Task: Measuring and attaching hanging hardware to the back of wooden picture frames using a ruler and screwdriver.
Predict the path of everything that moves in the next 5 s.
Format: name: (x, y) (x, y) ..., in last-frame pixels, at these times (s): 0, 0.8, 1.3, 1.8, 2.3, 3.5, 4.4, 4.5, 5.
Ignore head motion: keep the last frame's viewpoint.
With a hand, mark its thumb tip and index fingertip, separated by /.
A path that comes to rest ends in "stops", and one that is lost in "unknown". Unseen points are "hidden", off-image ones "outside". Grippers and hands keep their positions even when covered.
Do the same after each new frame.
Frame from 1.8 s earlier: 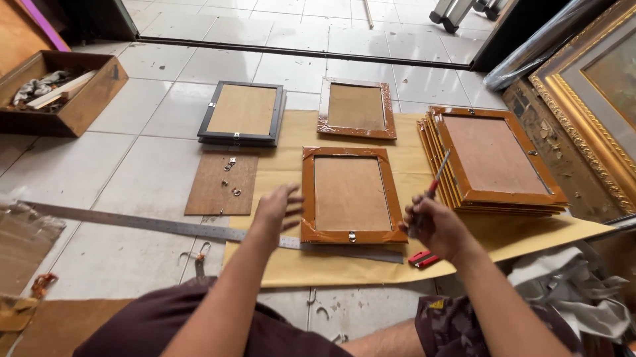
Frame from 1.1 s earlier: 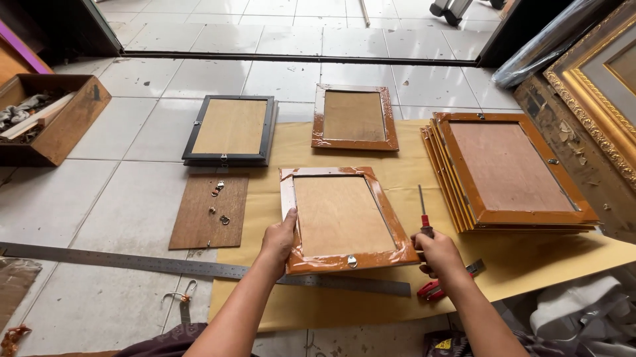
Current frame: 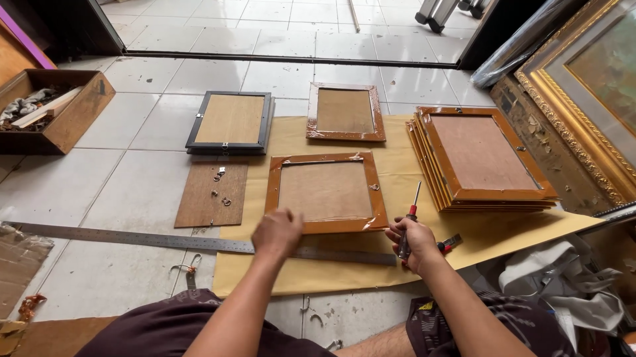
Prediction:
screwdriver with clear and red handle: (409, 221) (413, 221) (396, 242) (418, 217) (408, 214) (419, 219) stops
long steel ruler: (202, 244) (202, 244) (202, 246) (206, 229) (205, 224) (209, 228) stops
left hand: (299, 218)/(295, 229) (279, 239)/(272, 216) (266, 252)/(274, 221) (270, 232)/(276, 228) (276, 228)/(282, 215) (281, 232)/(287, 217) (273, 234)/(285, 225) stops
right hand: (399, 226)/(400, 219) (405, 235)/(403, 227) (391, 267)/(398, 260) (397, 232)/(408, 234) (395, 225)/(398, 224) (406, 229)/(408, 225) stops

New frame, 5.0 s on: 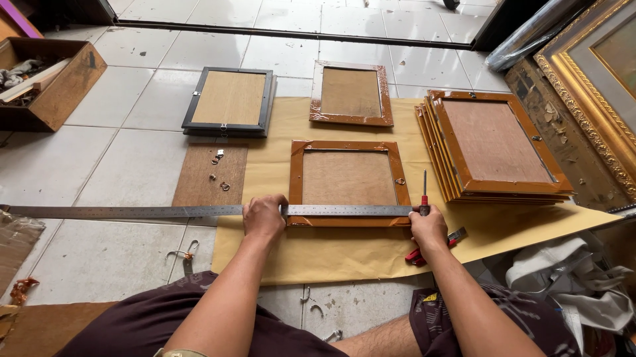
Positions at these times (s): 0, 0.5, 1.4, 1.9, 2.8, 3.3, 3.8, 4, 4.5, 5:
screwdriver with clear and red handle: (424, 205) (425, 204) (425, 205) (425, 206) (431, 196) (436, 170) (421, 196) (454, 192) (434, 184) (405, 199)
left hand: (274, 217)/(287, 209) (278, 217)/(287, 210) (279, 216)/(288, 208) (286, 213)/(288, 196) (322, 247)/(332, 217) stops
right hand: (411, 216)/(414, 211) (411, 216)/(413, 210) (411, 217)/(414, 212) (410, 216)/(414, 212) (421, 201)/(439, 188) (424, 178)/(431, 154) (416, 180)/(400, 178) (436, 174)/(438, 174) (414, 176)/(413, 186) (383, 190)/(383, 186)

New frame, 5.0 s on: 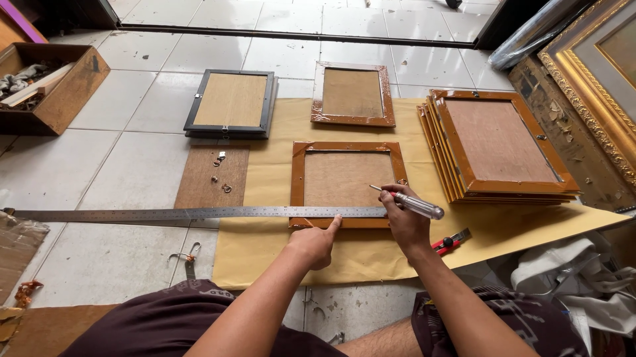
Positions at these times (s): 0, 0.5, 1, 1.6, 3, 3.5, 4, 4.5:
screwdriver with clear and red handle: (406, 200) (419, 196) (398, 203) (402, 201) (381, 208) (377, 208) (385, 203) (384, 203)
right hand: (384, 191)/(384, 187) (396, 183)/(396, 185) (369, 205)/(373, 200) (378, 204)/(379, 201) (362, 210)/(364, 212) (358, 210)/(361, 211) (365, 206)/(369, 208) (364, 205)/(367, 207)

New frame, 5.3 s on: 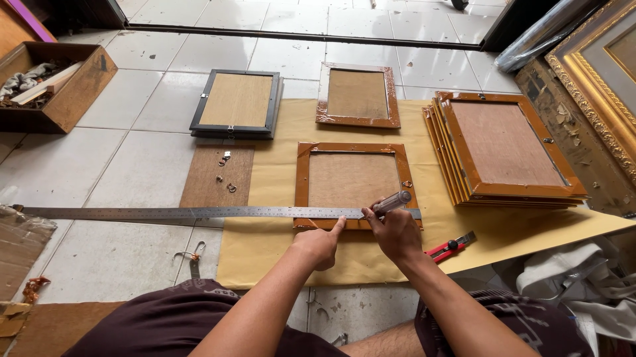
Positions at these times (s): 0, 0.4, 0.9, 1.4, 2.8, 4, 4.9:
screwdriver with clear and red handle: (385, 206) (386, 207) (383, 207) (392, 206) (377, 216) (235, 166) (209, 192)
long steel ruler: (220, 212) (220, 213) (218, 211) (218, 211) (217, 232) (215, 224) (215, 224)
small metal ring hanger: (232, 187) (232, 187) (232, 187) (232, 187) (232, 187) (226, 179) (175, 177)
left hand: (324, 255)/(338, 221) (325, 255)/(338, 221) (323, 255)/(337, 220) (325, 252)/(337, 219) (282, 270)/(291, 251) (195, 192)/(203, 185) (174, 183)/(179, 183)
right hand: (367, 211)/(370, 214) (366, 211)/(370, 214) (364, 213)/(369, 219) (371, 207)/(376, 209) (362, 225)/(368, 191) (228, 183)/(231, 181) (200, 204)/(203, 202)

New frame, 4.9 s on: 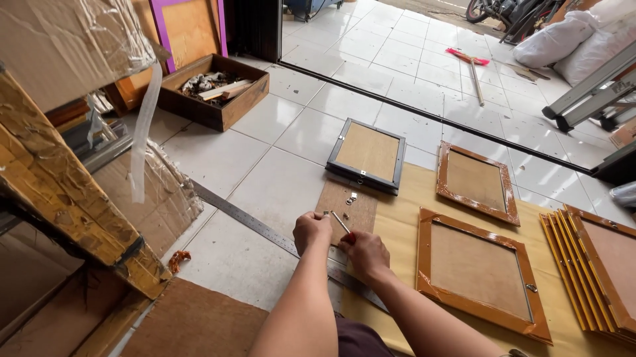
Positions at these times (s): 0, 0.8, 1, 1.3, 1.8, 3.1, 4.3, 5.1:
orange-brown wooden picture frame: (479, 270) (479, 270) (479, 270) (479, 270) (480, 278) (494, 282) stops
screwdriver with clear and red handle: (351, 238) (563, 307) outside (598, 342) (566, 338) (530, 327) (557, 312) (555, 315)
small metal ring hanger: (326, 213) (382, 250) (398, 260) (422, 276) (422, 286) (491, 314) (488, 316) (482, 312)
left hand: (327, 219)/(328, 220) (430, 230)/(419, 240) (503, 297)/(485, 300) (433, 278)/(429, 296) (442, 301)/(430, 309) (488, 319)/(482, 313) (489, 319)/(482, 313) (480, 318)/(477, 312)
right hand: (340, 246)/(341, 244) (548, 293)/(546, 317) (589, 328)/(575, 339) (585, 325)/(572, 334) (553, 334)/(547, 345) (511, 316)/(502, 309) (566, 315)/(553, 292) (540, 306)/(547, 308)

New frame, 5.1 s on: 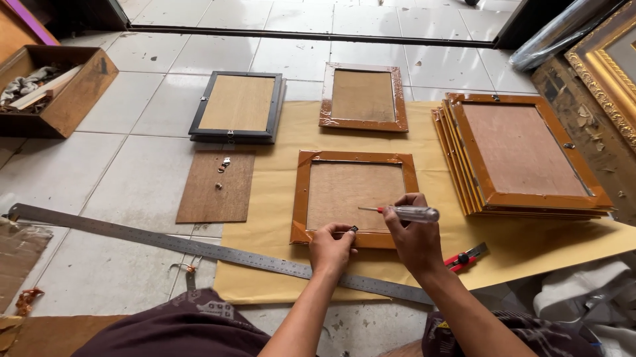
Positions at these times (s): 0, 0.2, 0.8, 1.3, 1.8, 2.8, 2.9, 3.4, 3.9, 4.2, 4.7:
screwdriver with clear and red handle: (399, 212) (390, 214) (393, 218) (391, 221) (387, 223) (388, 214) (385, 216) (383, 219) (406, 222) (408, 215) (400, 226)
right hand: (383, 210)/(394, 207) (374, 210)/(385, 209) (375, 212)/(386, 220) (375, 217)/(387, 221) (374, 223)/(384, 216) (377, 211)/(389, 206) (383, 203)/(387, 203) (384, 219)/(386, 207) (414, 220)/(421, 213) (415, 209)/(429, 206) (402, 218)/(412, 214)

